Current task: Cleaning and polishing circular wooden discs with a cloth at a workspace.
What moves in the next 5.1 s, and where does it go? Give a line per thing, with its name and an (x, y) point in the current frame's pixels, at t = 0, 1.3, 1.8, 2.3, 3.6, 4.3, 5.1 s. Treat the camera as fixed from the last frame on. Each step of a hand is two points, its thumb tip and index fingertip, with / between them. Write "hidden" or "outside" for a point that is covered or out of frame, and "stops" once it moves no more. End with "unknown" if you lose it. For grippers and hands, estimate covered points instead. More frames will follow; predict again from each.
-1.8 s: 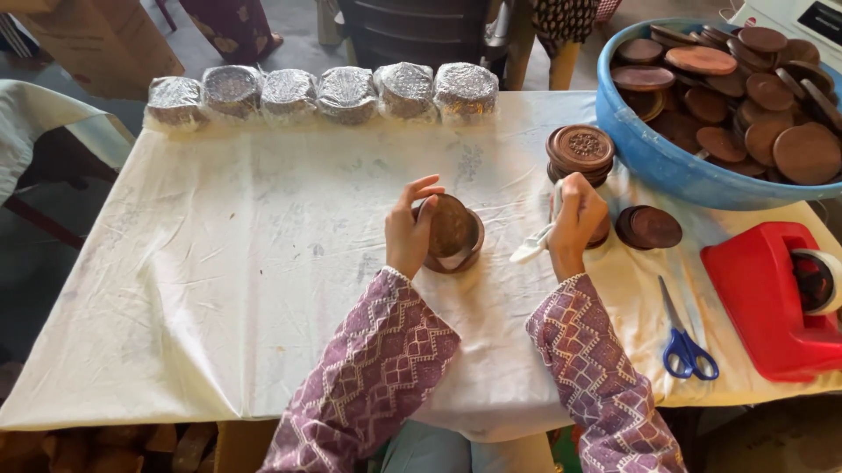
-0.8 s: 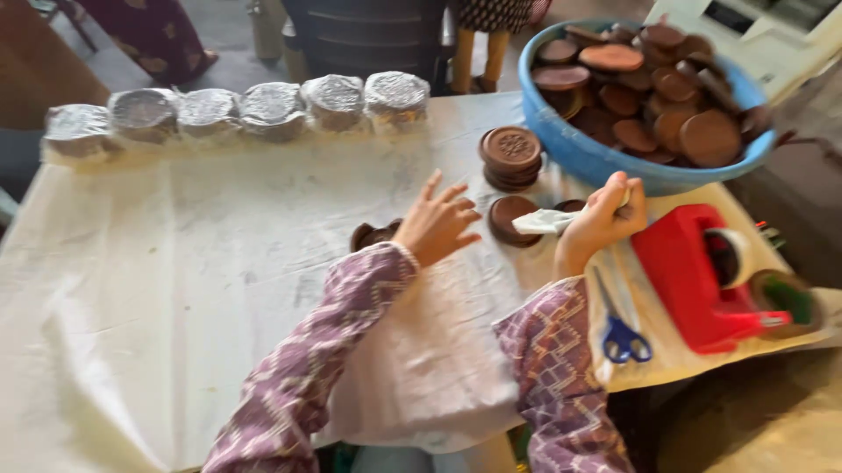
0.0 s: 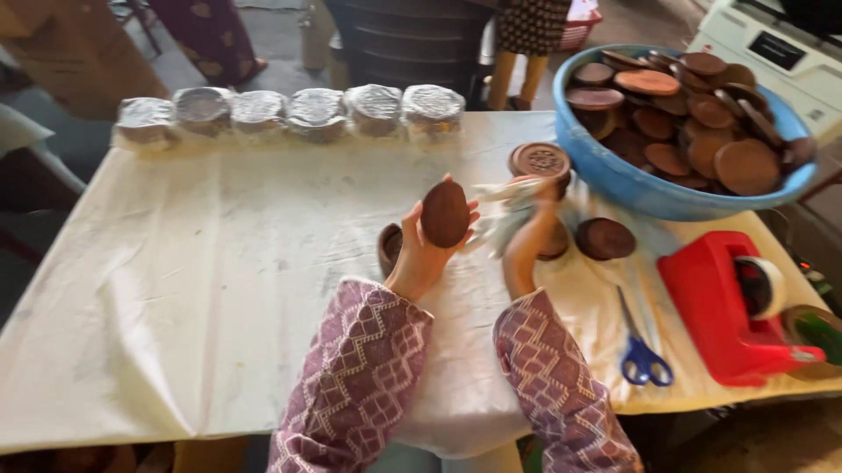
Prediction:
white polishing cloth: (507, 206) (417, 193) (385, 225) (420, 200) (461, 244) (408, 208) (413, 198)
reddish-brown wooden disc: (445, 214) (379, 231) (397, 227) (387, 240) (389, 236) (365, 231) (368, 253)
left hand: (420, 200)/(451, 179) (379, 213)/(417, 191) (393, 211)/(427, 191) (391, 217)/(433, 198) (407, 221)/(418, 192) (368, 215)/(421, 201) (384, 220)/(423, 197)
right hand: (457, 227)/(454, 220) (434, 231)/(417, 215) (407, 262)/(390, 252) (435, 237)/(422, 216) (441, 227)/(449, 219) (404, 252)/(400, 219) (406, 247)/(396, 208)

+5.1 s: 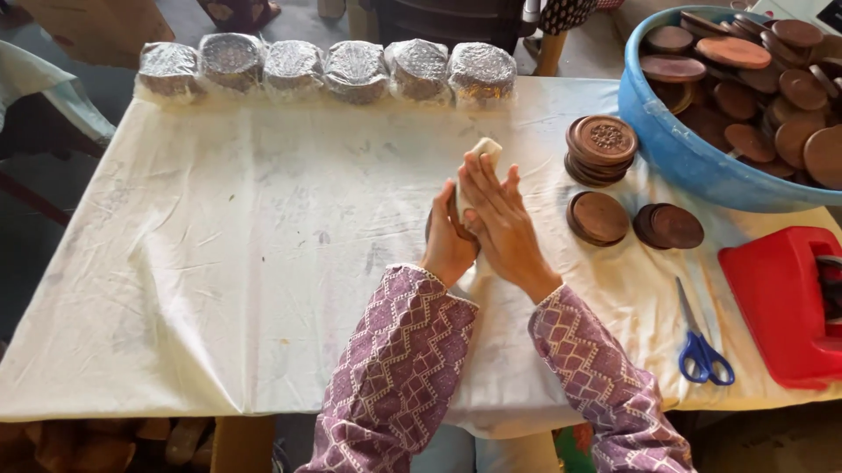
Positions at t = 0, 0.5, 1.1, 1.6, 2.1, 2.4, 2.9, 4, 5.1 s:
white polishing cloth: (483, 156) (449, 188) (473, 185) (450, 191) (468, 172) (459, 211) (510, 210) (451, 186) (465, 172)
reddish-brown wooden disc: (457, 210) (470, 190) (456, 205) (480, 195) (441, 190) (458, 198) (487, 210) (484, 194) hidden
left hand: (441, 179)/(482, 158) (426, 178)/(468, 153) (443, 184)/(479, 162) (442, 180)/(479, 160) (416, 175)/(454, 146) (439, 180)/(467, 163) (478, 183)/(499, 161) (446, 187)/(476, 162) (465, 191)/(485, 166)
right hand: (469, 209)/(464, 167) (449, 244)/(430, 212) (472, 210)/(466, 167) (449, 236)/(436, 201) (457, 225)/(456, 179) (450, 238)/(468, 175) (499, 193)/(494, 189) (454, 238)/(437, 195) (447, 237)/(453, 178)

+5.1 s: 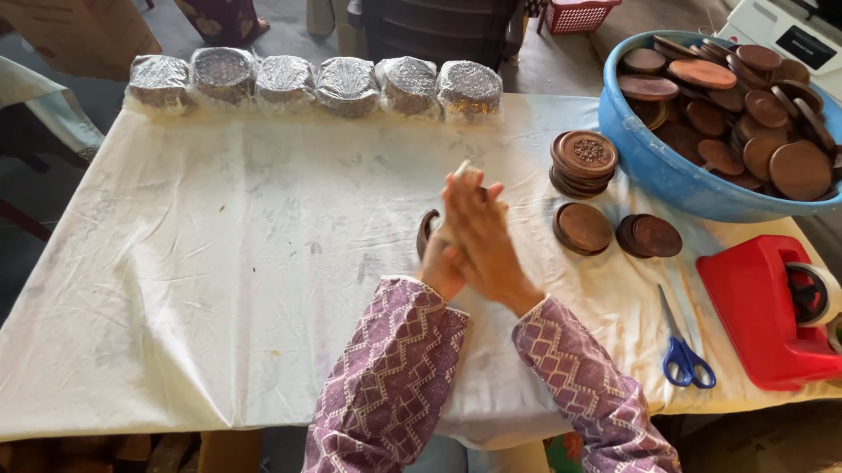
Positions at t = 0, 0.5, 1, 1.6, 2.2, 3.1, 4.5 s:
white polishing cloth: (458, 181) (481, 206) (540, 198) (459, 180) (514, 203) (466, 170) (459, 175)
reddish-brown wooden disc: hidden (467, 205) (481, 207) (477, 190) (485, 203) (481, 192) (483, 191)
left hand: (458, 200)/(477, 176) (456, 212)/(448, 166) (468, 190)/(483, 172) (423, 186)/(473, 175) (510, 230)/(484, 173) (427, 194)/(476, 181) (441, 193)/(467, 182)
right hand: (441, 245)/(446, 187) (470, 219)/(470, 182) (511, 192)/(519, 191) (443, 248)/(442, 195) (502, 194)/(489, 195) (449, 232)/(459, 179) (459, 218)/(462, 183)

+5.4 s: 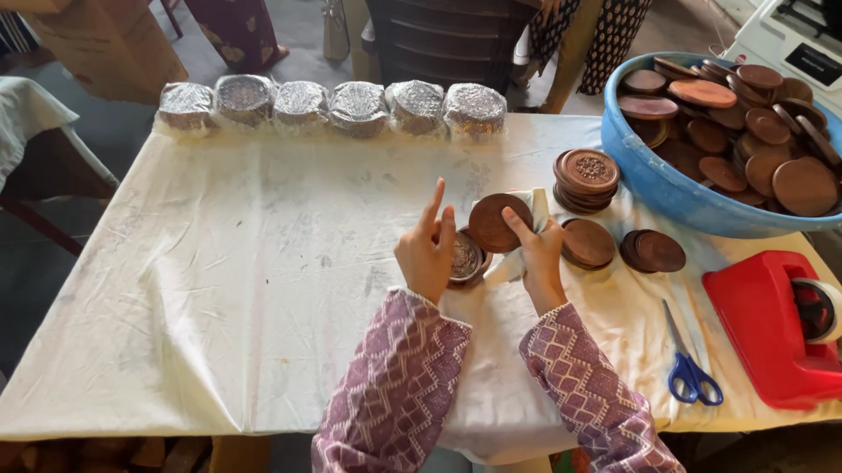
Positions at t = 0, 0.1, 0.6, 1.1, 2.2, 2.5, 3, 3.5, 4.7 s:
white polishing cloth: (529, 223) (528, 223) (529, 222) (516, 233) (457, 207) (445, 207) (528, 231) (561, 229) (604, 247)
reddish-brown wooden disc: (499, 222) (495, 225) (494, 223) (488, 235) (470, 209) (478, 211) (495, 220) (474, 241) (471, 260)
left hand: (447, 210)/(436, 181) (449, 211)/(439, 179) (306, 138)/(393, 94) (418, 168)/(391, 133) (439, 211)/(458, 202) (415, 203)/(463, 202) (476, 225)/(456, 193) (462, 250)/(481, 221) (463, 226)/(443, 178)
right hand: (508, 211)/(512, 201) (503, 212)/(508, 198) (502, 212)/(508, 198) (495, 219)/(494, 218) (467, 253)/(447, 226) (442, 270)/(441, 217) (518, 221)/(517, 226) (557, 207)/(565, 231) (577, 225)/(616, 223)

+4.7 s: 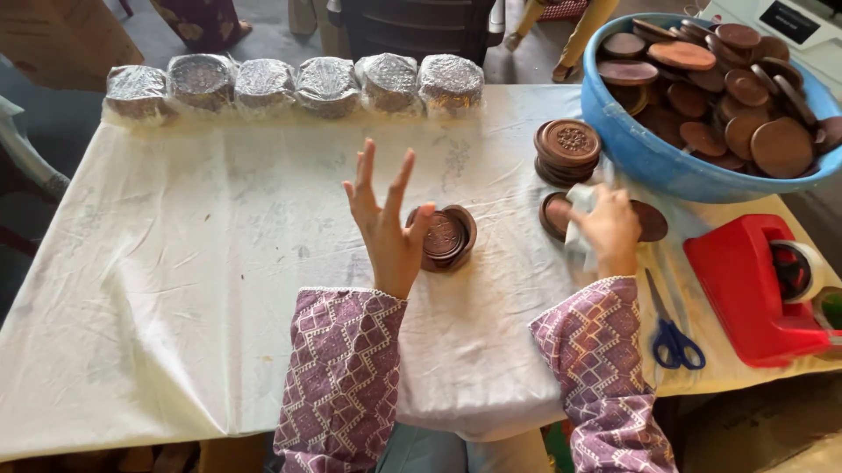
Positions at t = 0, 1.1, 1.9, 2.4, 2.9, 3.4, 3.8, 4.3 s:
white polishing cloth: (583, 217) (500, 203) (435, 185) (438, 197) (464, 239) (412, 202) (412, 199) (467, 244)
brown wooden disc: (562, 214) (435, 205) (416, 201) (425, 201) (421, 206) (393, 193) (394, 193) (429, 207)
left hand: (435, 204)/(411, 154) (436, 195)/(440, 171) (398, 189)/(425, 158) (412, 195)/(428, 159) (423, 190)/(380, 161) (361, 189)/(403, 159) (378, 187)/(406, 158) (458, 206)/(402, 156)
right hand: (554, 196)/(594, 192) (488, 185)/(507, 178) (426, 233)/(427, 180) (439, 232)/(448, 176) (463, 203)/(452, 200) (409, 250)/(401, 208) (409, 253)/(403, 203) (475, 197)/(457, 188)

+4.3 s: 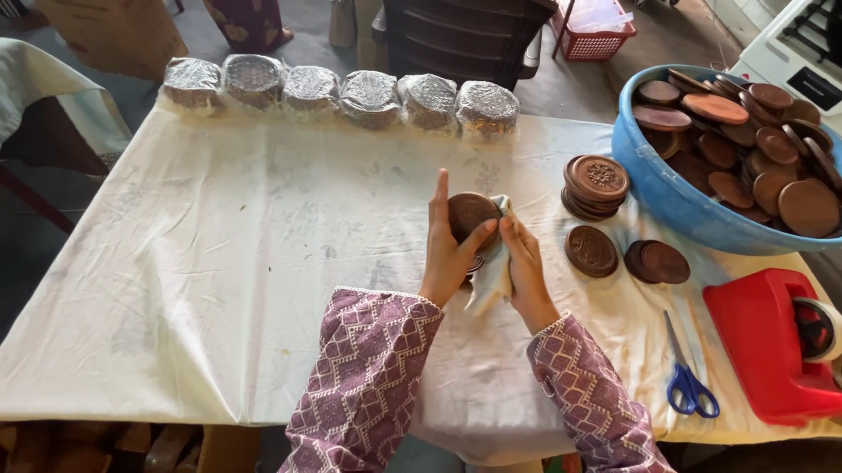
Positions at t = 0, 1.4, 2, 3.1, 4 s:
white polishing cloth: (495, 263) (447, 234) (464, 213) (477, 212) (490, 296)
brown wooden disc: (474, 221) (456, 215) (466, 220) (500, 241) (486, 235)
left hand: (492, 224)/(443, 171) (416, 199)/(450, 175) (436, 212)/(472, 190) (529, 275)/(514, 204) (520, 267)/(511, 204)
right hand: (509, 217)/(489, 207) (448, 274)/(435, 238) (457, 256)/(454, 219) (516, 230)/(484, 202) (516, 219)/(479, 221)

